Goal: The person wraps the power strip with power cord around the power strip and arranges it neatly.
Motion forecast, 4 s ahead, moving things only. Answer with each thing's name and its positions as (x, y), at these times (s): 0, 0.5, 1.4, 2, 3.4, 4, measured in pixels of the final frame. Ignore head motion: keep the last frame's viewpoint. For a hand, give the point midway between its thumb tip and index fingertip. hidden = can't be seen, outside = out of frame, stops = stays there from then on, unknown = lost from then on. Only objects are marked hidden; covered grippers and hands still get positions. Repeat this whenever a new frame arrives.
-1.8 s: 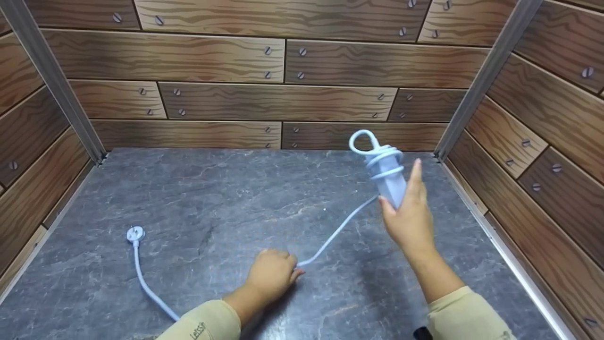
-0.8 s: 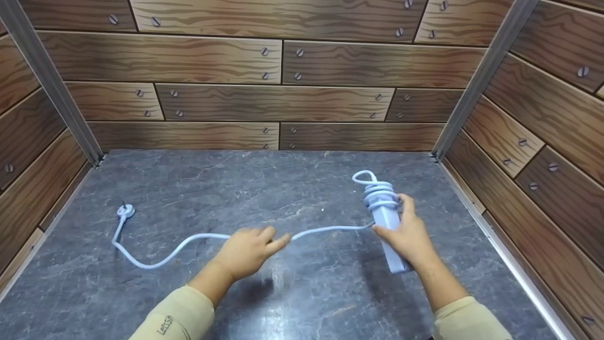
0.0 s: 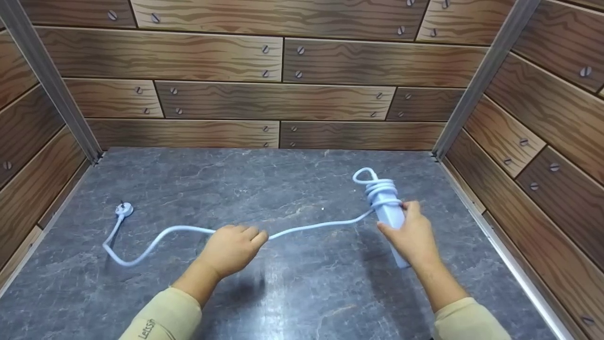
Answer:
light blue power strip with cord: (390, 216) (375, 224) (339, 243) (326, 268) (348, 215) (377, 206)
left hand: (268, 242) (289, 227) (314, 196) (301, 193) (311, 249) (300, 238)
right hand: (397, 217) (388, 234) (357, 246) (337, 260) (353, 226) (380, 210)

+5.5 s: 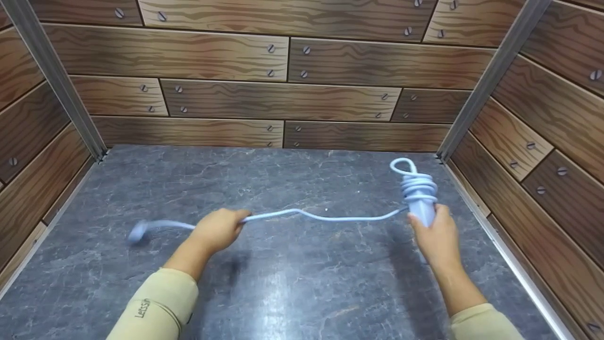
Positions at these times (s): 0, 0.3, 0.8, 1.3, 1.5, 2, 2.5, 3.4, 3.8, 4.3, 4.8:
light blue power strip with cord: (423, 208) (431, 209) (426, 216) (402, 222) (394, 224) (359, 238) (341, 267) (339, 281) (343, 275) (342, 252) (352, 211)
left hand: (258, 224) (248, 230) (258, 226) (272, 188) (279, 177) (291, 143) (264, 137) (239, 153) (246, 191) (254, 207) (259, 223)
right hand: (427, 213) (436, 216) (435, 228) (416, 234) (409, 235) (379, 238) (354, 256) (345, 280) (347, 277) (346, 258) (357, 221)

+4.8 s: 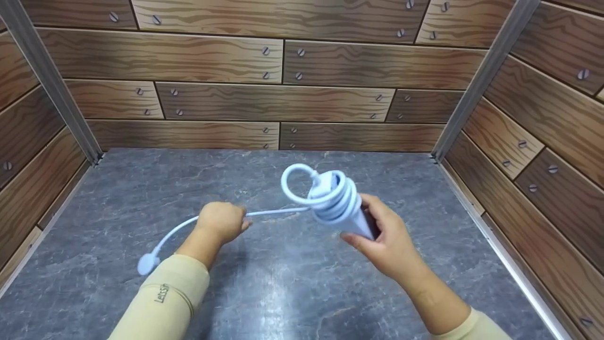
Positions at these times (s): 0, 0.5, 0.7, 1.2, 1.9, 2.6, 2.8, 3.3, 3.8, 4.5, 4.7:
light blue power strip with cord: (347, 211) (367, 189) (374, 189) (380, 193) (393, 190) (389, 201) (375, 208) (341, 233) (323, 256) (322, 266) (323, 263)
left hand: (256, 224) (260, 240) (260, 237) (263, 225) (261, 231) (290, 226) (298, 219) (301, 196) (283, 181) (271, 185) (268, 191)
right hand: (352, 221) (369, 198) (378, 196) (389, 201) (402, 200) (401, 214) (389, 219) (357, 235) (337, 249) (332, 264) (333, 262)

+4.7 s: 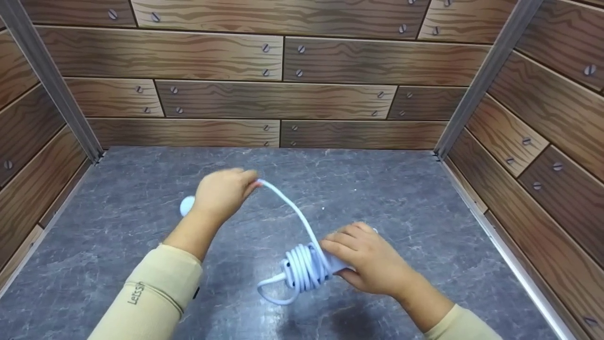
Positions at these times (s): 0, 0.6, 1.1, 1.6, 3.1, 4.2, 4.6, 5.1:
light blue power strip with cord: (323, 263) (332, 228) (346, 203) (353, 199) (325, 244) (318, 257) (316, 264) (311, 278)
left hand: (268, 190) (282, 230) (289, 244) (293, 242) (316, 244) (316, 235) (317, 238) (306, 250)
right hand: (333, 261) (343, 232) (360, 214) (365, 210) (338, 247) (327, 258) (327, 265) (322, 278)

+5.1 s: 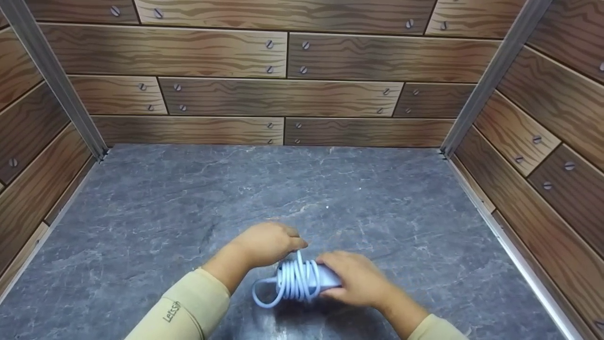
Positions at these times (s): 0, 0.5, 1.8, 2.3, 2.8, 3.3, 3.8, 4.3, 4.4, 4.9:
light blue power strip with cord: (314, 279) (313, 276) (305, 268) (306, 269) (312, 257) (320, 252) (309, 258) (302, 264) (299, 264) (297, 262)
left hand: (310, 250) (303, 254) (280, 256) (267, 267) (279, 294) (285, 287) (304, 250) (282, 252) (279, 254) (275, 260)
right hand: (325, 279) (323, 276) (321, 272) (321, 272) (326, 261) (334, 256) (325, 259) (323, 270) stops

